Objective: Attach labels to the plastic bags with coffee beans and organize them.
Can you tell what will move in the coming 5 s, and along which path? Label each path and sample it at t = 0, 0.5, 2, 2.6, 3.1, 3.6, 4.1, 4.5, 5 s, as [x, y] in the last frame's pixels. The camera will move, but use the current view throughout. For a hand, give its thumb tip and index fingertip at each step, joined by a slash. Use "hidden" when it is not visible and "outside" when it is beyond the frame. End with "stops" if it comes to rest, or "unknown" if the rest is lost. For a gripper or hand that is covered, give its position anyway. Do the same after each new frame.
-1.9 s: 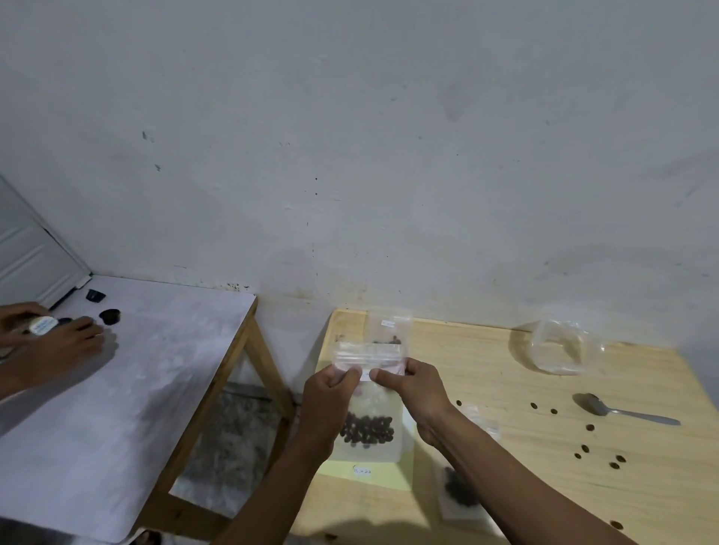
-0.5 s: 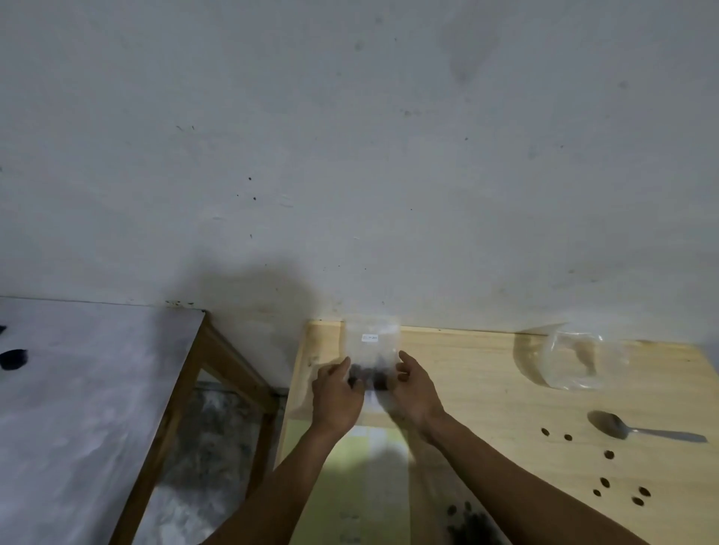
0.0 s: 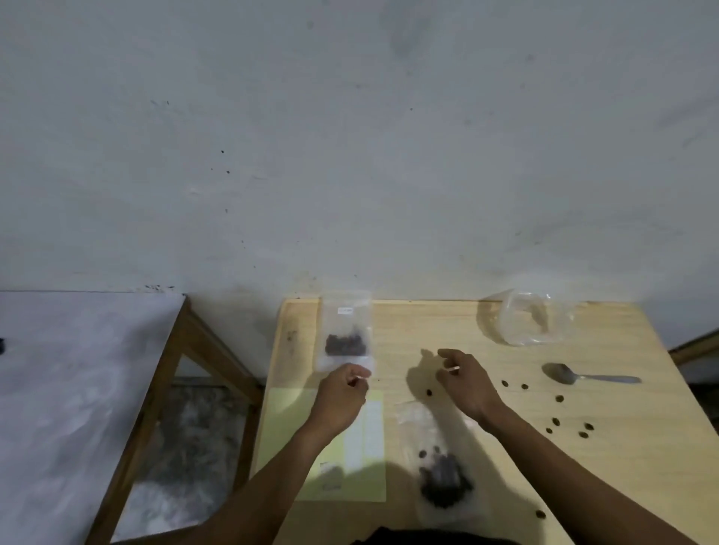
clear zip bag of coffee beans: [442, 466] [438, 464] [292, 447] [346, 432] [332, 426] [331, 415] [353, 353] [346, 333] [347, 337]
small white label: [330, 464] [330, 464] [343, 395] [345, 377] [326, 384] [328, 376] [353, 327] [349, 312] [349, 312]
left hand: [360, 383]/[370, 377] [410, 448]/[407, 426] [255, 430]/[257, 415] [322, 394]/[324, 386] [318, 389]/[307, 375] [315, 377]/[306, 367] [336, 373]/[328, 351] [335, 348]/[322, 337] [333, 356]/[331, 346]
right hand: [441, 373]/[441, 353] [460, 425]/[465, 424] [349, 400]/[345, 408] [352, 382]/[353, 382] [326, 393]/[348, 365] [334, 393]/[335, 387] [378, 368]/[378, 351] [371, 346]/[369, 335] [425, 369]/[426, 353]

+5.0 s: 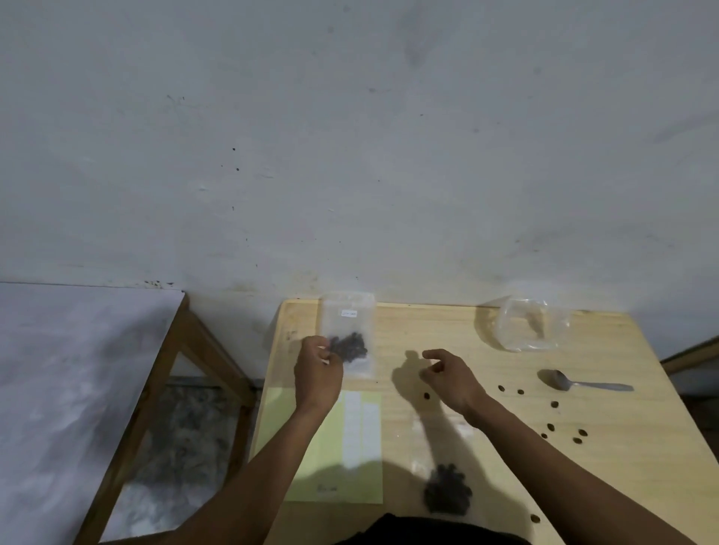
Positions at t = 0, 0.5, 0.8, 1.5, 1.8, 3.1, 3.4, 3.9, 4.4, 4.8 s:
clear zip bag of coffee beans: [445, 472] [442, 471] [410, 459] [254, 464] [265, 466] [327, 428] [326, 433] [331, 395] [362, 362] [346, 333]
small white label: [327, 488] hidden hidden hidden [323, 471] [323, 401] [322, 404] [325, 365] [361, 339] [348, 310]
left hand: [333, 356]/[332, 346] [415, 447]/[414, 434] [382, 436]/[386, 430] [211, 467]/[214, 460] [224, 461]/[231, 457] [314, 408]/[316, 404] [315, 412]/[317, 402] [303, 375]/[303, 371] [329, 376]/[333, 358] [335, 351]/[337, 335]
right hand: [424, 371]/[425, 355] [459, 434]/[465, 423] [433, 423]/[430, 433] [326, 491]/[324, 481] [328, 472]/[328, 481] [319, 412]/[343, 406] [322, 414]/[331, 417] [363, 433]/[358, 418] [395, 389]/[393, 375] [370, 362]/[376, 341]

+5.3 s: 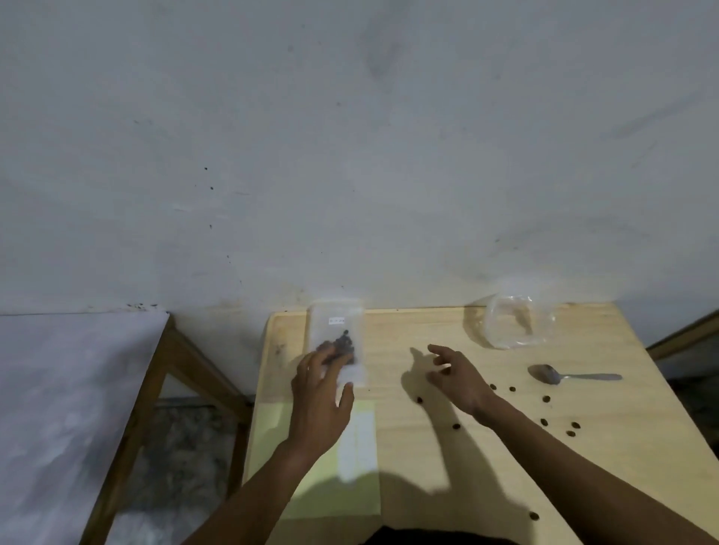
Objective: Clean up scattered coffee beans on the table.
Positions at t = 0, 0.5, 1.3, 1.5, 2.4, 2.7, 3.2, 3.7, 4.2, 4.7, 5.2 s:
handful of loose coffee beans: hidden [435, 410] [456, 418] [531, 427] [591, 537] [606, 502] [581, 501] [543, 514] [587, 475] [594, 428] [569, 432]
left hand: [349, 384]/[349, 357] [447, 488]/[400, 413] [452, 489]/[401, 412] [448, 487]/[413, 412] [488, 484]/[461, 417] stops
right hand: [429, 374]/[429, 346] [440, 422]/[428, 398] [455, 425]/[452, 425] [528, 429]/[515, 438] [585, 544]/[575, 536] [604, 502]/[593, 501] [576, 504]/[577, 510] [537, 511]/[532, 508] [568, 472]/[576, 486] [582, 429]/[582, 422] [566, 433]/[568, 440]

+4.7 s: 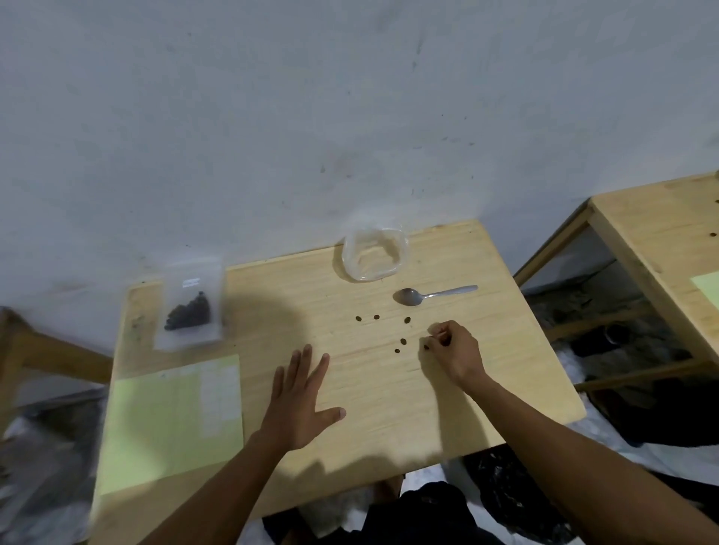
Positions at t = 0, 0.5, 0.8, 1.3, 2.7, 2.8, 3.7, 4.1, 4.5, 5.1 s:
handful of loose coffee beans: [443, 338] [420, 346] [431, 347] [414, 337] [423, 315] [419, 316] [358, 315] [357, 318] [381, 319] [576, 404]
left hand: [343, 407]/[323, 352] [343, 408]/[324, 352] [343, 408]/[324, 352] [344, 407]/[324, 352] [344, 408]/[324, 352] [344, 408]/[324, 352] [345, 409]/[323, 350] [344, 408]/[323, 350] [345, 400]/[325, 348] [462, 389]/[457, 351]
right hand: [432, 341]/[433, 335] [420, 348]/[417, 354] [425, 340]/[417, 332] [389, 348]/[401, 336] [412, 319]/[411, 315] [410, 321]/[409, 317] [357, 321]/[350, 326] [354, 321]/[344, 324] [379, 312]/[379, 310] [570, 385]/[566, 379]

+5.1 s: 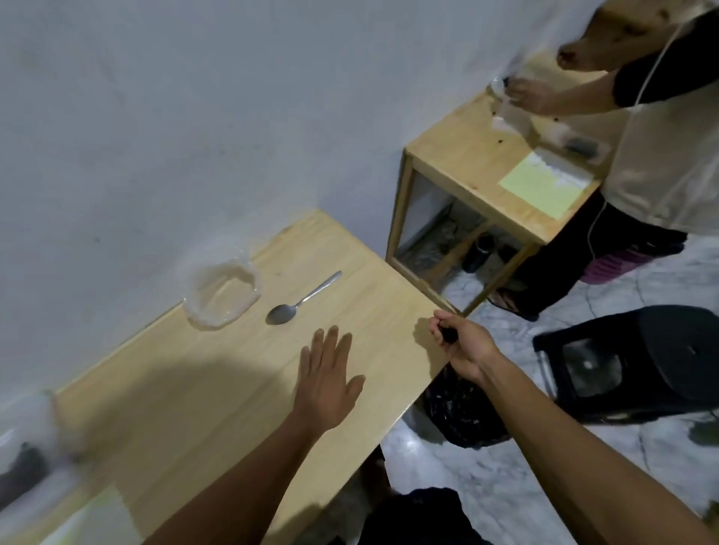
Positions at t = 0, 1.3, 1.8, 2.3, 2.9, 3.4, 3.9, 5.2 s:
empty clear plastic bag with rolled rim: [221, 291] [221, 291] [221, 291] [217, 291] [264, 272] [470, 263] [512, 366] [444, 394]
left hand: [359, 375]/[344, 341] [390, 365]/[366, 324] [359, 379]/[344, 342] [290, 417]/[251, 383] [294, 421]/[260, 389] [372, 365]/[360, 330] [385, 364]/[372, 328] [247, 389]/[206, 373]
right hand: [438, 321]/[432, 318] [516, 348]/[506, 354] [391, 269]/[386, 260] [236, 279]/[227, 249] [298, 259]/[287, 243] [502, 281]/[504, 268] [531, 386]/[540, 382] [309, 303]/[301, 303]

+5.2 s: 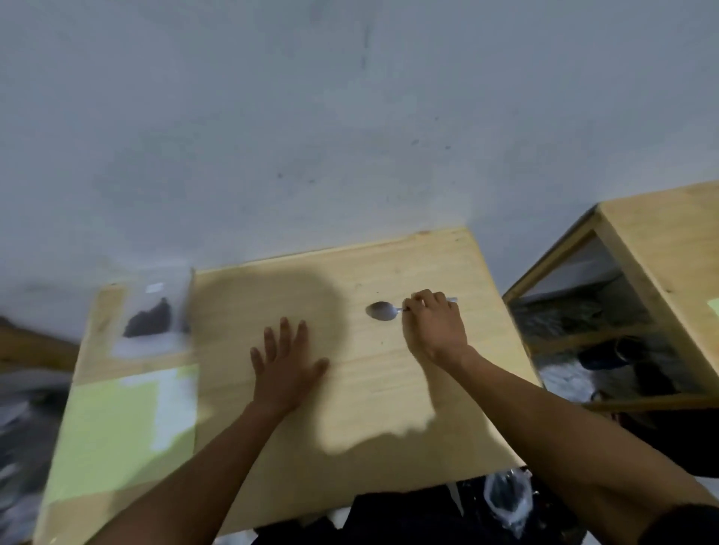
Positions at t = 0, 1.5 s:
metal spoon: [411, 307] [402, 264]
left hand: [324, 358]/[301, 323] [309, 352]/[290, 319]
right hand: [415, 317]/[408, 311] [377, 279]/[382, 271]

